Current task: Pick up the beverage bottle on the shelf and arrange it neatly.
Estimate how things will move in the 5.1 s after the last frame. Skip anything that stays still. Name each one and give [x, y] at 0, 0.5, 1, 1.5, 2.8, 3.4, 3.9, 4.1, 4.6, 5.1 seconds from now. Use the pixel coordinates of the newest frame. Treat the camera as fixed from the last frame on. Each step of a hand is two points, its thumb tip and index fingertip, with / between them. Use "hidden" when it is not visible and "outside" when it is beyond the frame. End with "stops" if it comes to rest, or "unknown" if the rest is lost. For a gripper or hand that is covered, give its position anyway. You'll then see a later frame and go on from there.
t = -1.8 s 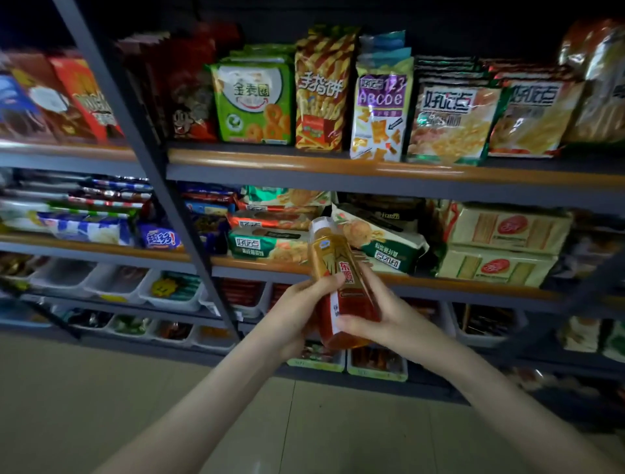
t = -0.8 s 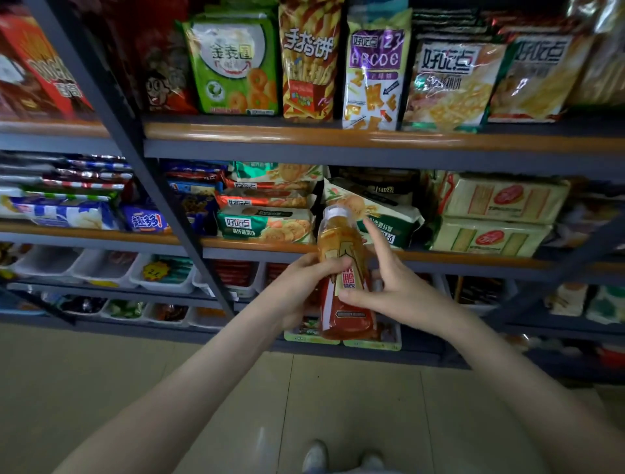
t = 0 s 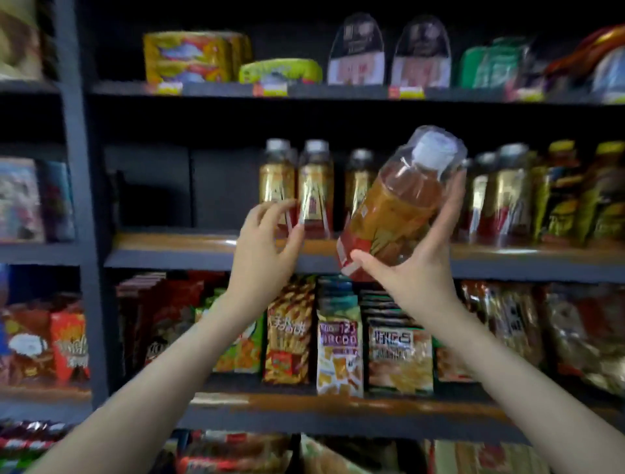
gold and red drink bottle with clear cap: [400, 207] [362, 176] [347, 187] [360, 188] stops
gold and red drink bottle with clear cap: [511, 195] [511, 195] [511, 195] [506, 189] [403, 416] outside outside outside outside outside
left hand: [301, 224]/[297, 199] [321, 205]/[307, 157] [316, 201]/[308, 158] [387, 208]/[381, 165] [441, 419]/[416, 386] outside outside outside outside outside
right hand: [352, 254]/[449, 170] [341, 210]/[387, 134] [331, 214]/[369, 144] [470, 197]/[513, 139] [433, 397]/[436, 333] outside outside outside outside outside

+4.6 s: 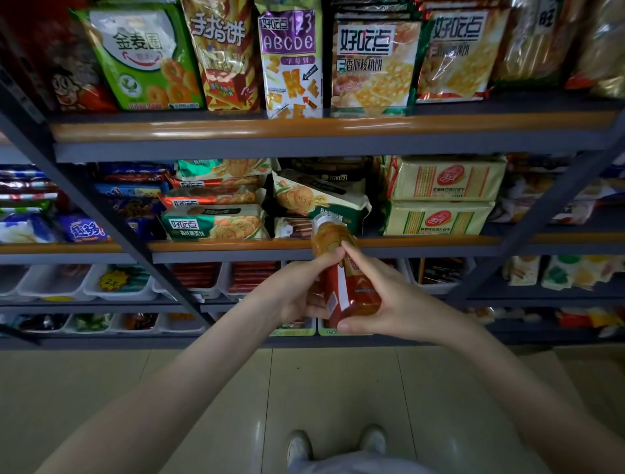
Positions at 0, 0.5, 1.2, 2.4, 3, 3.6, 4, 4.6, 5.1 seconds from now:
gold and red drink bottle with clear cap: [342, 272] [357, 242] outside outside outside outside outside outside outside
left hand: [350, 250]/[349, 272] [335, 222]/[358, 246] [476, 6]/outside outside outside outside outside outside outside
right hand: [331, 325]/[340, 234] [374, 289]/[365, 217] [453, 59]/outside outside outside outside outside outside outside

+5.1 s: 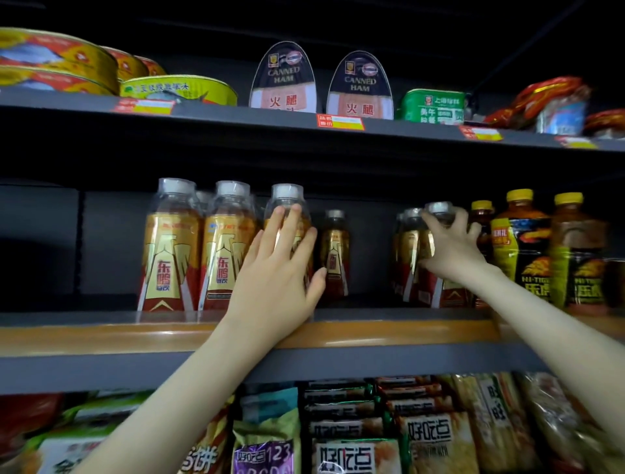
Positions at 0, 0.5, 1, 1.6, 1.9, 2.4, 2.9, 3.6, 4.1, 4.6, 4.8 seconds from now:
gold and red drink bottle with clear cap: [444, 256] [445, 228] outside hidden hidden hidden hidden hidden hidden [367, 233] [350, 251]
left hand: [321, 266]/[306, 232] [334, 272]/[320, 240] outside/[612, 417] unknown
right hand: [427, 258]/[424, 207] [441, 248]/[418, 192] outside unknown

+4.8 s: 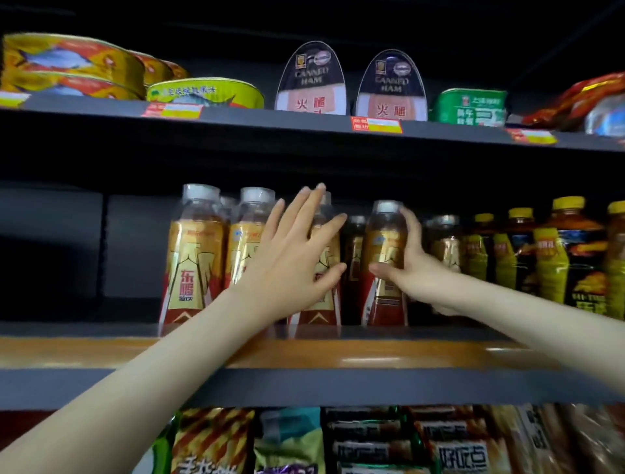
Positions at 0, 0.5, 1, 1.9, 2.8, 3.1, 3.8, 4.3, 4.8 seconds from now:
gold and red drink bottle with clear cap: [385, 264] [372, 266] [381, 266] [365, 265] [370, 261] stops
gold and red drink bottle with clear cap: [445, 264] [445, 264] [445, 264] [445, 264] [449, 266] [443, 267] [507, 214] hidden hidden
left hand: [341, 263]/[339, 218] [341, 255]/[335, 219] [345, 262]/[333, 215] [334, 281]/[338, 228] [349, 279]/[339, 243] [344, 279]/[338, 245] [424, 289]/[409, 214] unknown
right hand: [368, 263]/[401, 202] [361, 291]/[382, 214] [373, 294]/[381, 210] [367, 295]/[366, 251] [429, 268]/[446, 212] [427, 270]/[413, 210] [474, 244]/[464, 161] unknown

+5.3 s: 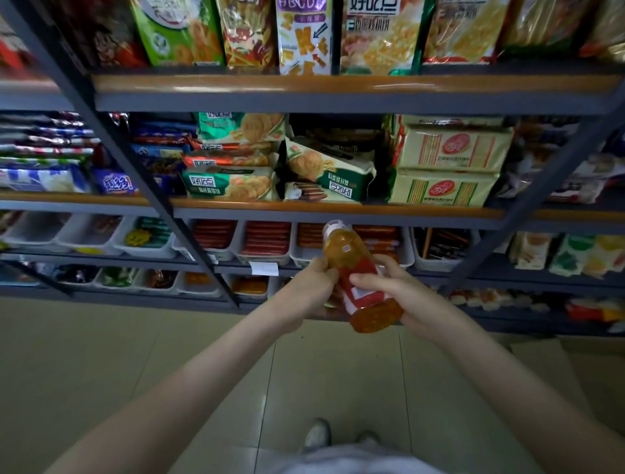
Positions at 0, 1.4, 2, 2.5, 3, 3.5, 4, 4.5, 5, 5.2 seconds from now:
gold and red drink bottle with clear cap: [358, 278] [419, 176] hidden outside outside outside stops
left hand: [342, 268]/[343, 269] [432, 165]/[406, 146] outside outside outside outside outside outside unknown
right hand: [347, 279]/[354, 259] [387, 218]/[472, 96] unknown

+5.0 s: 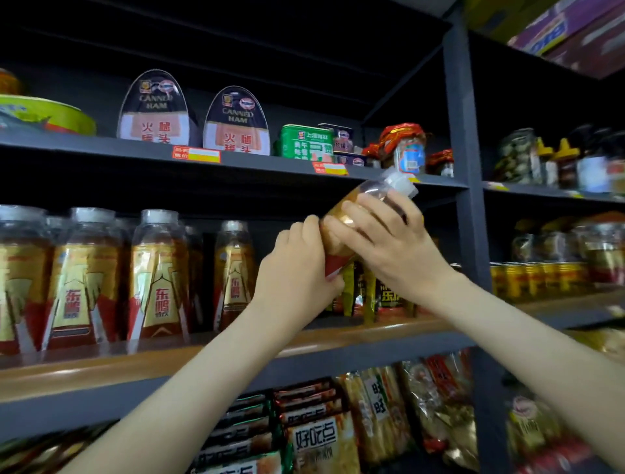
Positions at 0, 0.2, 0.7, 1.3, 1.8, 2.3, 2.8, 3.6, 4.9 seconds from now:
gold and red drink bottle with clear cap: [361, 220] [402, 253] outside hidden hidden hidden outside [226, 278] [211, 276]
left hand: [342, 267]/[321, 220] [381, 312]/[346, 244] outside unknown
right hand: [369, 225]/[334, 210] [424, 237]/[404, 193] outside unknown

